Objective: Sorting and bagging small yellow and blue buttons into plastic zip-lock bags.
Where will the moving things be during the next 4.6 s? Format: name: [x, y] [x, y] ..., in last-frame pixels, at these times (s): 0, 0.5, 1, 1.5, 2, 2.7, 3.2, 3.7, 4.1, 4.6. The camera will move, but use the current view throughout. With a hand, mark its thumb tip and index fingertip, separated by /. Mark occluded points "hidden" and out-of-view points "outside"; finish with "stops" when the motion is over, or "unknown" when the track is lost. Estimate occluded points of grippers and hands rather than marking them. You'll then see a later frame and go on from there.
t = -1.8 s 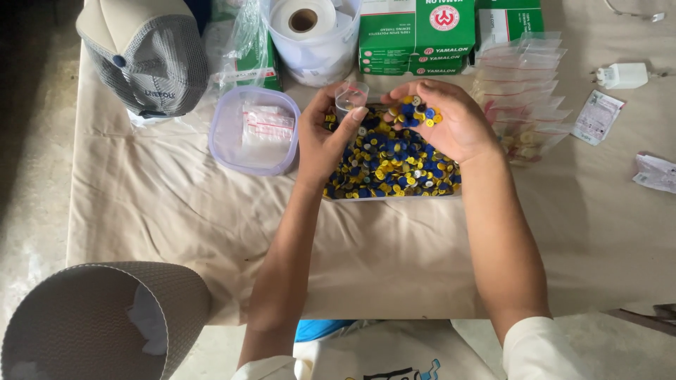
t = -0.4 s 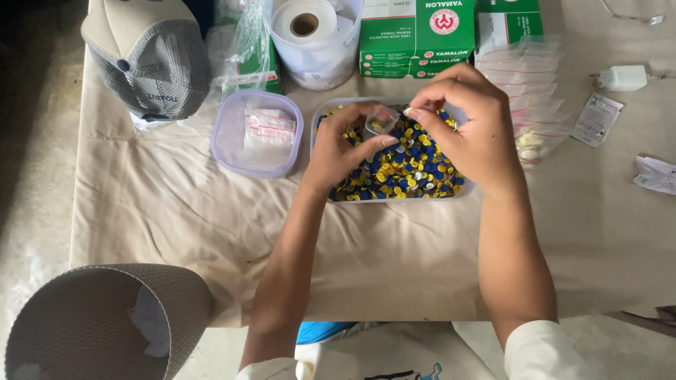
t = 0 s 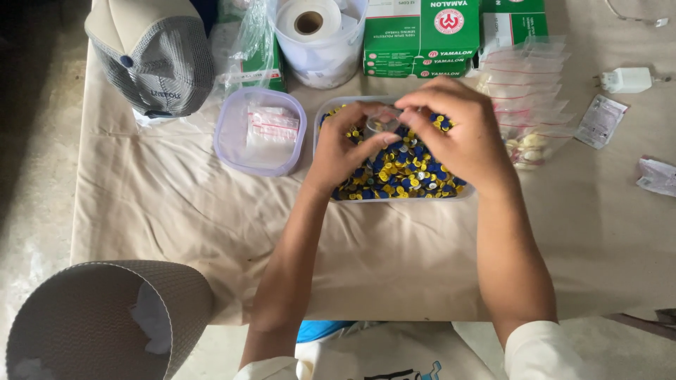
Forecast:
clear zip-lock bag with white, yellow and blue buttons: [381, 122] [350, 105] [343, 106] [347, 102] [351, 98] [361, 99] [383, 115] [393, 133] stops
handful of yellow and blue buttons: hidden hidden hidden hidden hidden [407, 119] [430, 101] [428, 108] [427, 116] [419, 114]
left hand: [401, 137]/[391, 109] [350, 97]/[359, 91] [324, 95]/[352, 79] [344, 101]/[354, 78] [346, 102]/[359, 82] [372, 106]/[363, 81] [395, 132]/[386, 106] [409, 152]/[401, 117] [408, 150]/[399, 118] [406, 148]/[397, 116]
right hand: [406, 106]/[397, 105] [359, 183]/[369, 137] [422, 117]/[412, 101] [426, 101]/[410, 102] [426, 123]/[416, 121] [407, 117]/[395, 108] [434, 78]/[429, 73] [445, 65]/[434, 84] [445, 70]/[430, 90] [447, 79]/[405, 89]

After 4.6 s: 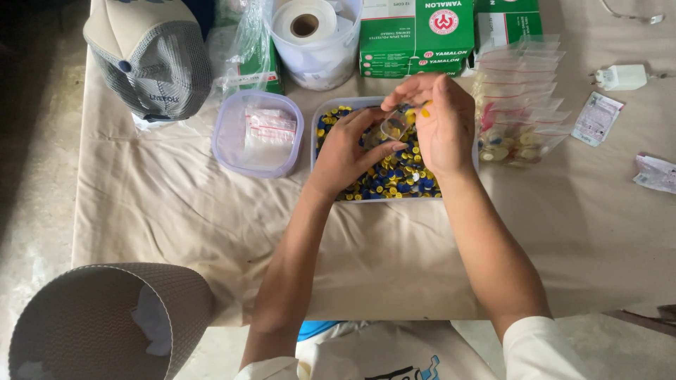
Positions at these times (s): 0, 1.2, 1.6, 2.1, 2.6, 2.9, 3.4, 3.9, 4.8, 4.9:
clear zip-lock bag with white, yellow and blue buttons: [389, 129] [382, 146] [399, 120] [398, 120] [400, 124] [498, 123] [505, 149] [508, 148] stops
left hand: [403, 148]/[392, 117] [403, 146]/[370, 145] [404, 150]/[381, 130] [404, 144]/[384, 129] [403, 142]/[393, 114] [400, 139]/[395, 115] [398, 135]/[393, 122] [396, 130]/[393, 119] [302, 179]/[284, 163] [293, 179]/[282, 166]
right hand: [441, 80]/[400, 90] [378, 165]/[372, 135] [392, 143]/[409, 150] [399, 142]/[407, 141] [402, 140]/[405, 121] [498, 140]/[515, 122] [508, 170]/[519, 155] [509, 164]/[534, 148] [465, 164]/[461, 158] [467, 166]/[463, 161]

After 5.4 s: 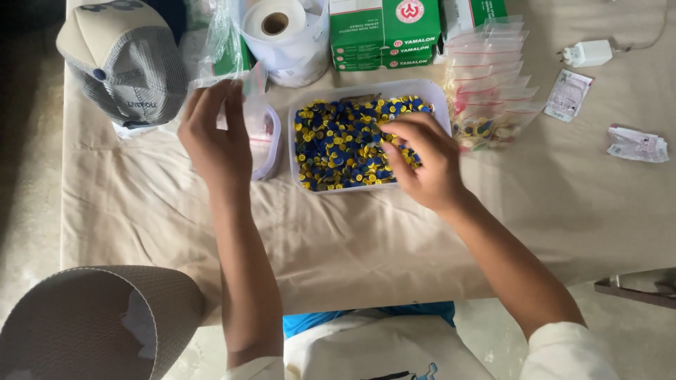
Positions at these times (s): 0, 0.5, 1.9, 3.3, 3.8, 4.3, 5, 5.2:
clear zip-lock bag with red seal: [251, 97] [366, 129] [369, 127] [382, 136] [373, 108] [379, 142] [362, 142] [359, 141]
left hand: [234, 83]/[241, 84] [324, 122]/[333, 123] [360, 111]/[366, 115] [377, 145]/[378, 145] [380, 142]/[372, 120] [392, 161]/[383, 111] [372, 136]/[360, 136] [377, 142]/[361, 130]
right hand: [387, 139]/[382, 126] [392, 122]/[382, 106] [387, 122]/[384, 111] [383, 140]/[382, 118] [392, 130]/[389, 111] [394, 139]/[390, 116] [388, 137]/[385, 119] [386, 142]/[385, 126]

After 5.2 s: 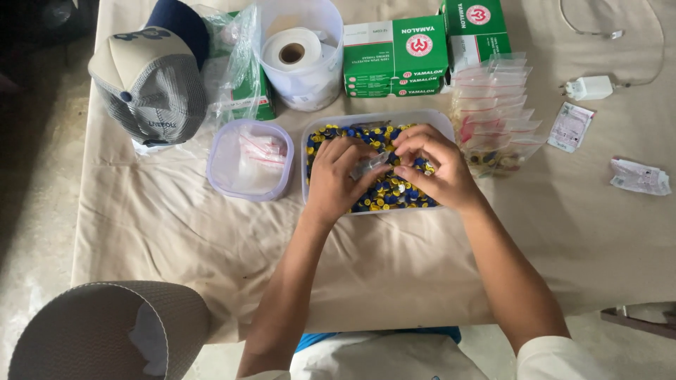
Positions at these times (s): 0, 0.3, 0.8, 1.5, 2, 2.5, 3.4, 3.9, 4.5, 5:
clear zip-lock bag with red seal: [371, 166] [376, 167] [385, 157] [397, 143] [383, 152] [386, 155] [323, 134] [287, 130] [293, 127] [328, 136]
left hand: [389, 167]/[374, 155] [393, 174]/[382, 155] [393, 177]/[387, 133] [378, 157]/[384, 151] [356, 144]/[361, 128] [401, 180]/[384, 127] [341, 136]/[334, 143] [276, 135]/[292, 115] [291, 133]/[299, 113] [337, 138]/[332, 117]
right hand: [396, 167]/[396, 152] [389, 174]/[388, 169] [393, 166]/[391, 163] [408, 153]/[406, 145] [409, 146]/[406, 158] [401, 164]/[386, 155] [410, 166]/[418, 184] [380, 175]/[377, 177] [375, 163]/[363, 147] [405, 118]/[386, 115]

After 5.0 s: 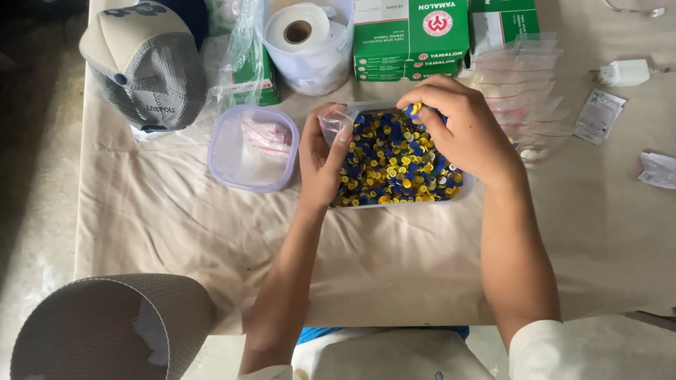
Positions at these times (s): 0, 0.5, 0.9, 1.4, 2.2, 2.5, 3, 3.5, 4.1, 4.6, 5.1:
clear zip-lock bag with red seal: [336, 125] [333, 121] [338, 119] [347, 119] [376, 138] [376, 138] [361, 136] [375, 163] [382, 166] stops
handful of yellow and blue buttons: hidden hidden hidden [420, 122] [401, 114] [388, 124] hidden hidden hidden hidden hidden
left hand: [346, 128]/[340, 104] [341, 126]/[332, 103] [351, 130]/[337, 102] [361, 131]/[345, 100] [393, 153]/[378, 124] [393, 154]/[377, 120] [383, 143]/[361, 128] [393, 159]/[362, 165] [399, 164]/[367, 169] stops
right hand: [421, 107]/[400, 103] [411, 124]/[397, 108] [382, 164]/[372, 144] [413, 116]/[393, 108] [425, 83]/[399, 90] [464, 88]/[391, 78] [390, 126]/[382, 88] [403, 159]/[372, 139] [358, 87]/[352, 94] [359, 102]/[366, 105] [382, 95]/[384, 98]

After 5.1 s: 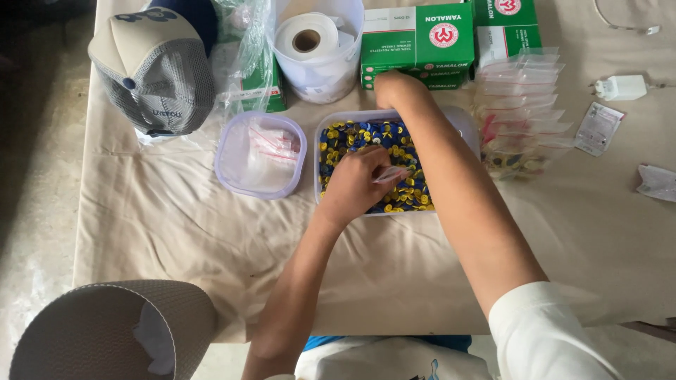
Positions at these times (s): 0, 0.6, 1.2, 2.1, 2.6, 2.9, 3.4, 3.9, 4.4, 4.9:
clear zip-lock bag with red seal: [390, 175] [380, 160] [370, 151] [396, 138] [402, 128] [395, 135] [382, 138] [339, 126] [315, 138] [312, 135]
left hand: [406, 173]/[379, 176] [396, 155]/[378, 157] [390, 147]/[372, 158] [396, 157]/[382, 145] [397, 157]/[387, 145] [392, 153]/[387, 153] [385, 141]/[379, 150] [318, 121]/[334, 112] [293, 135]/[313, 98] [284, 132]/[313, 95]
right hand: [387, 103]/[389, 106] [387, 78]/[387, 79] [386, 179]/[383, 174] [393, 168]/[394, 162] [396, 160]/[398, 157] [399, 163]/[402, 157] [394, 168]/[392, 155] [400, 171]/[388, 150] [353, 189]/[344, 166] [429, 144]/[403, 131]

